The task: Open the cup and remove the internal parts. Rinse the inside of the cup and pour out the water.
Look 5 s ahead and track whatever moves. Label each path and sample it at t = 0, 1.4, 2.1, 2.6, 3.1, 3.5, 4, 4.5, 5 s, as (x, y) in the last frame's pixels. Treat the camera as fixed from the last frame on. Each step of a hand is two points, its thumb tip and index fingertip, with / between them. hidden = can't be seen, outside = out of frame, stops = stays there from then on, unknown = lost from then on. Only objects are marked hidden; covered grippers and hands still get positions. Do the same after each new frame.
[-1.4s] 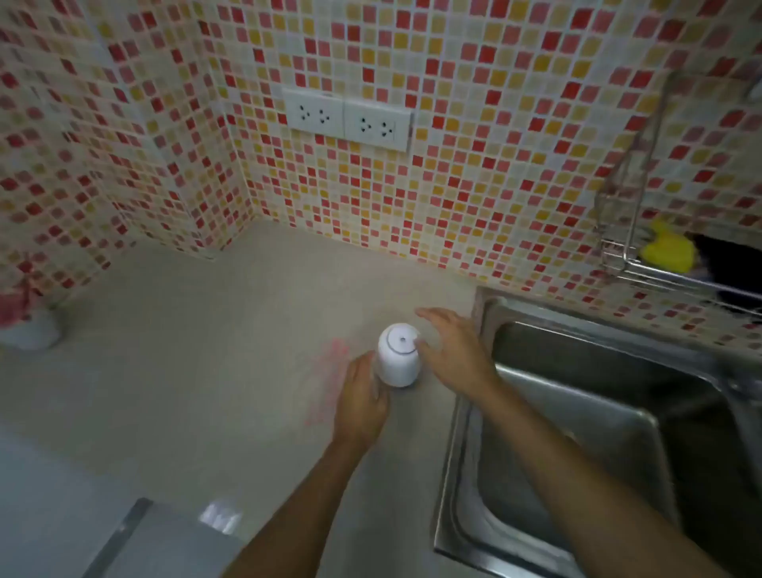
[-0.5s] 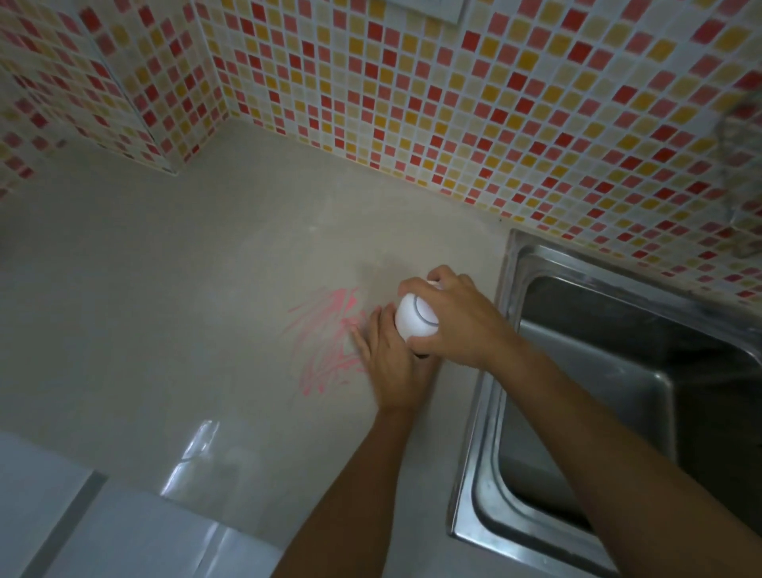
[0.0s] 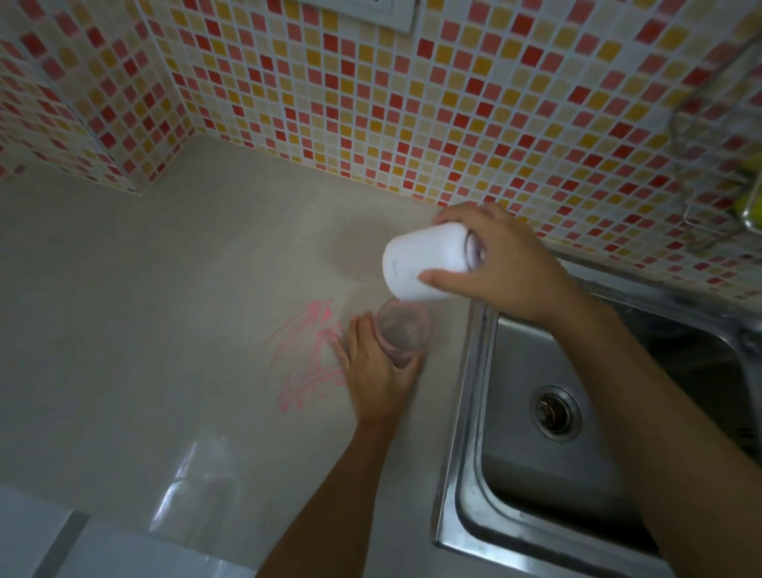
white plastic cup cover: (431, 261) (452, 311) stops
clear plastic cup: (402, 331) (405, 381) (565, 469) (576, 471) (607, 452) (744, 410) outside outside outside
chrome faucet handle: hidden (761, 344) (761, 344) (761, 344) (761, 344) (761, 344) (752, 349) (745, 347) outside
left hand: (422, 347)/(370, 314) (433, 406)/(377, 370) (569, 495)/(563, 448) (548, 480)/(572, 434) (601, 484)/(598, 428) (747, 442)/(726, 380) outside outside outside
right hand: (427, 278)/(436, 221) (490, 468)/(527, 424) (652, 531)/(664, 502) (646, 527)/(659, 493) (691, 503)/(693, 471) outside (754, 380)/(736, 360) (758, 381)/(743, 352) outside

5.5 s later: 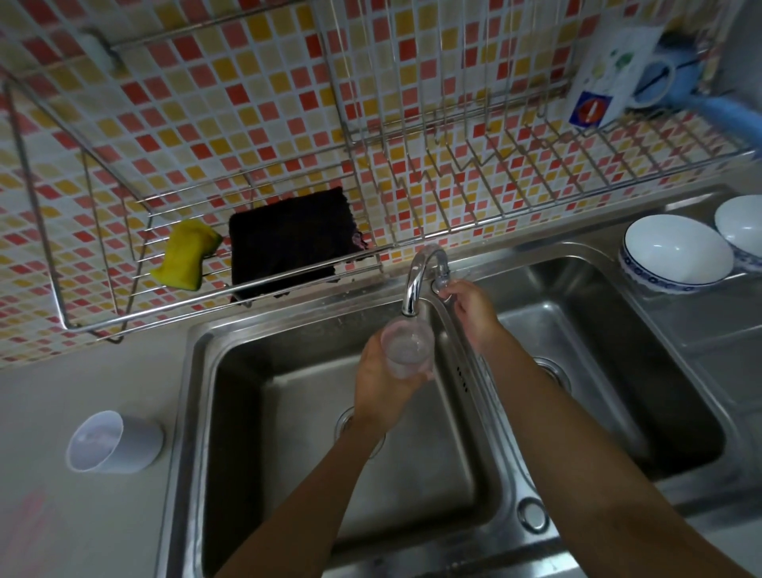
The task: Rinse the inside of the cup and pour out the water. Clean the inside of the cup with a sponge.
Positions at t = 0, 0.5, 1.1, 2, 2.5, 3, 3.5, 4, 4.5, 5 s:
clear plastic cup: (407, 348) (378, 384) (358, 410) (325, 440) (253, 447) (176, 440) (169, 452) (184, 454) (221, 443) (245, 410)
yellow sponge: (186, 253) (186, 253) (186, 253) (186, 253) (186, 253) (163, 282) (128, 327) (194, 477) (225, 486) (262, 420)
left hand: (433, 374)/(407, 329) (395, 410)/(368, 366) (353, 437)/(343, 391) (305, 476)/(304, 424) (265, 476)/(225, 435) (194, 452)/(151, 421) (181, 473)/(149, 433) (181, 474)/(165, 429) (214, 468)/(205, 413) (247, 451)/(233, 384)
right hand: (445, 293)/(443, 294) (457, 366)/(465, 335) (468, 384)/(461, 348) (453, 396)/(446, 362) (200, 360)/(177, 318) (156, 271)/(170, 241) (121, 352)/(108, 314) (222, 500)/(175, 481) (240, 504)/(204, 478) (279, 426)/(264, 420)

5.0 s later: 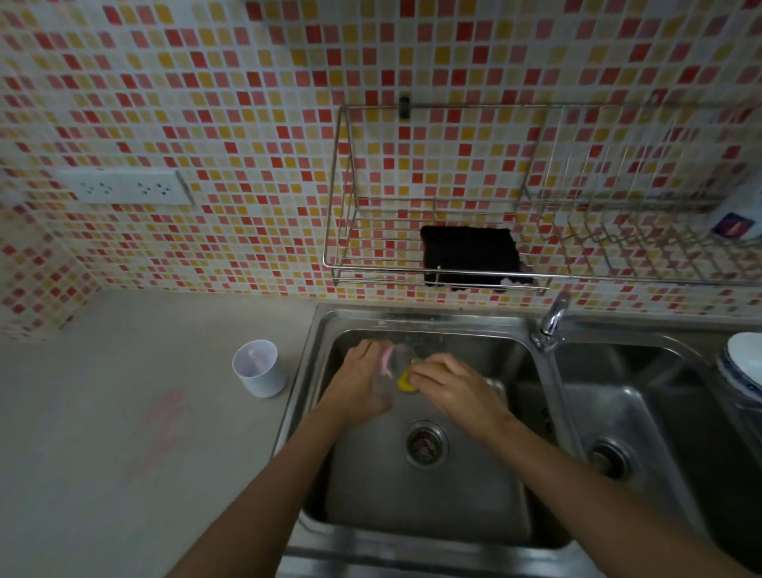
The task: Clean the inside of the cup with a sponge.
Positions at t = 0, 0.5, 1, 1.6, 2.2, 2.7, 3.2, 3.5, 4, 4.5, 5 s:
yellow sponge: (407, 379) (407, 390) (419, 397) (411, 382) (398, 385) (405, 374) (411, 368) (413, 368) (406, 362) (413, 357) (425, 370)
left hand: (389, 399)/(392, 345) (398, 387)/(386, 340) (401, 385)/(404, 339) (396, 398)/(405, 347) (400, 389)/(392, 341) (400, 400)/(403, 350) (399, 400)/(404, 348) (411, 403)/(404, 340) (404, 386)/(395, 334) (402, 390)/(407, 332) (410, 396)/(415, 340)
right hand: (422, 387)/(410, 379) (413, 382)/(392, 370) (418, 386)/(400, 381) (428, 402)/(414, 391) (414, 389)/(392, 382) (424, 394)/(401, 386) (433, 399)/(410, 382) (427, 390)/(413, 378) (417, 381)/(396, 373) (441, 390)/(411, 370) (431, 388)/(420, 374)

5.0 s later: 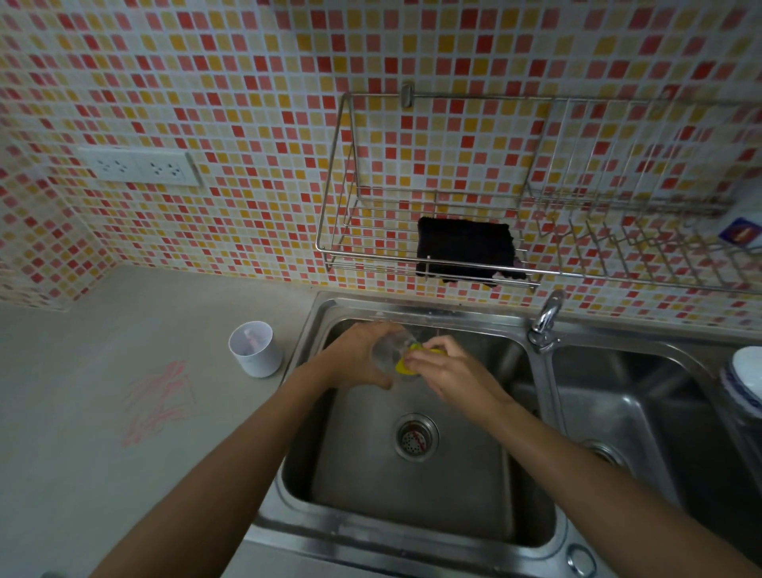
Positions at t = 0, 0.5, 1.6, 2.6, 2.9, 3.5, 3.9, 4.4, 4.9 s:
clear plastic cup: (393, 353) (394, 343) (387, 353) (386, 353) (381, 351) (393, 353) (378, 357) (355, 322) (358, 327)
yellow sponge: (412, 360) (403, 367) (398, 351) (400, 363) (390, 367) (406, 357) (405, 367) (390, 212) (377, 228)
left hand: (393, 383)/(404, 329) (397, 371)/(395, 316) (385, 379)/(398, 324) (383, 386)/(396, 329) (377, 382)/(387, 326) (388, 384)/(395, 326) (379, 390)/(379, 331) (371, 346)/(348, 295) (377, 352)/(353, 303)
right hand: (415, 377)/(405, 363) (417, 371)/(394, 357) (415, 370)/(398, 369) (421, 376)/(394, 366) (406, 377)/(386, 365) (425, 376)/(403, 367) (418, 372)/(400, 361) (396, 196)/(394, 191) (390, 224)/(385, 233)

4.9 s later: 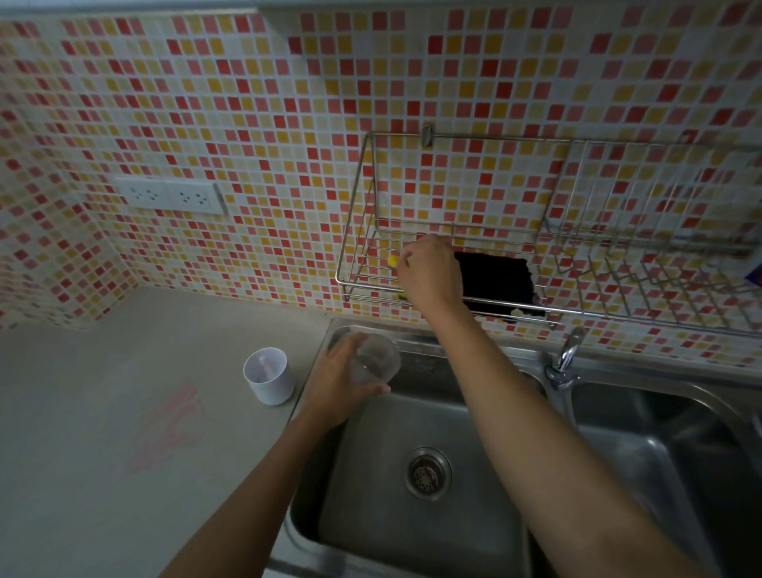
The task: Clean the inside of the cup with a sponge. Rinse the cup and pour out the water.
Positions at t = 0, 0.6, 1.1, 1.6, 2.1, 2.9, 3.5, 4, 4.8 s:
clear plastic cup: (374, 360) (476, 403) (529, 404) (531, 414) (537, 432) (532, 418) (522, 431) (458, 454) (390, 508)
yellow sponge: (395, 261) (411, 277) stops
left hand: (393, 386)/(370, 335) (493, 434)/(475, 383) (550, 438)/(531, 382) (553, 445)/(535, 397) (557, 463)/(535, 412) (552, 448)/(529, 397) (543, 463)/(522, 410) (473, 486)/(458, 427) (383, 525)/(407, 479)
right hand: (409, 257)/(403, 266) (561, 401)/(578, 384) (553, 412)/(542, 376) (557, 420)/(542, 381) (551, 417)/(544, 379) (549, 412)/(539, 382) (563, 372)/(559, 377) (521, 476)/(521, 461) (465, 551)/(476, 521)

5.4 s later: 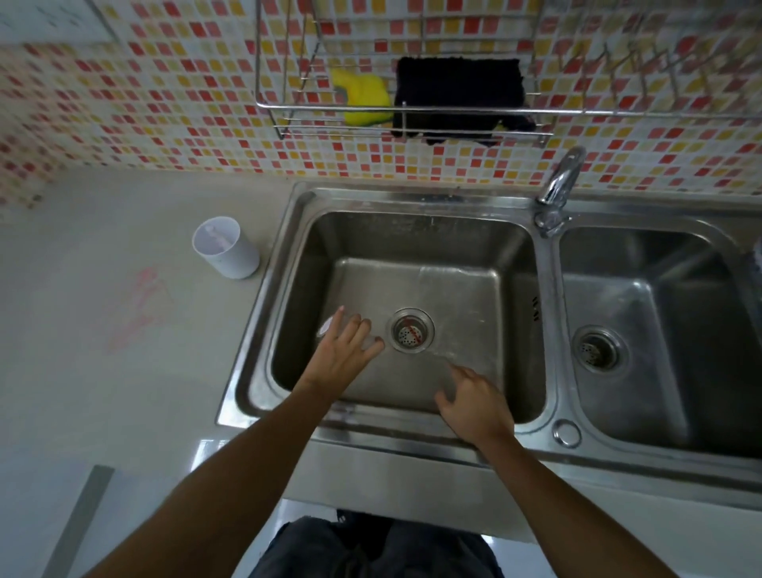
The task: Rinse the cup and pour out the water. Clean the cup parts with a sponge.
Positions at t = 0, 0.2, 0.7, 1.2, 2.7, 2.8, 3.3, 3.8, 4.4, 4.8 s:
clear plastic cup: (337, 333) (348, 352) (279, 322) (185, 313) stops
yellow sponge: (362, 97) (362, 97) (362, 97) (362, 97) (362, 97) (362, 97) (337, 76) (290, 48) (375, 188) (387, 207)
small white plastic stick: (218, 237) (218, 237) (218, 237) (218, 237) (195, 209) (186, 199) (240, 179) (270, 193) (363, 195) (367, 207)
left hand: (345, 361)/(379, 332) (352, 370)/(362, 324) (303, 336)/(258, 299) (208, 323)/(161, 300) (175, 191)/(185, 186) (168, 187)/(178, 177) (207, 174)/(212, 159) (241, 199)/(245, 189) (353, 193)/(354, 193) (361, 211)/(366, 210)
right hand: (440, 389)/(449, 365) (440, 389)/(451, 362) (438, 376)/(432, 372) (328, 333)/(324, 332) (201, 244)/(227, 187) (212, 201)/(213, 143) (337, 94)/(360, 70) (299, 41)/(306, 2) (378, 201)/(374, 172) (380, 227)/(373, 190)

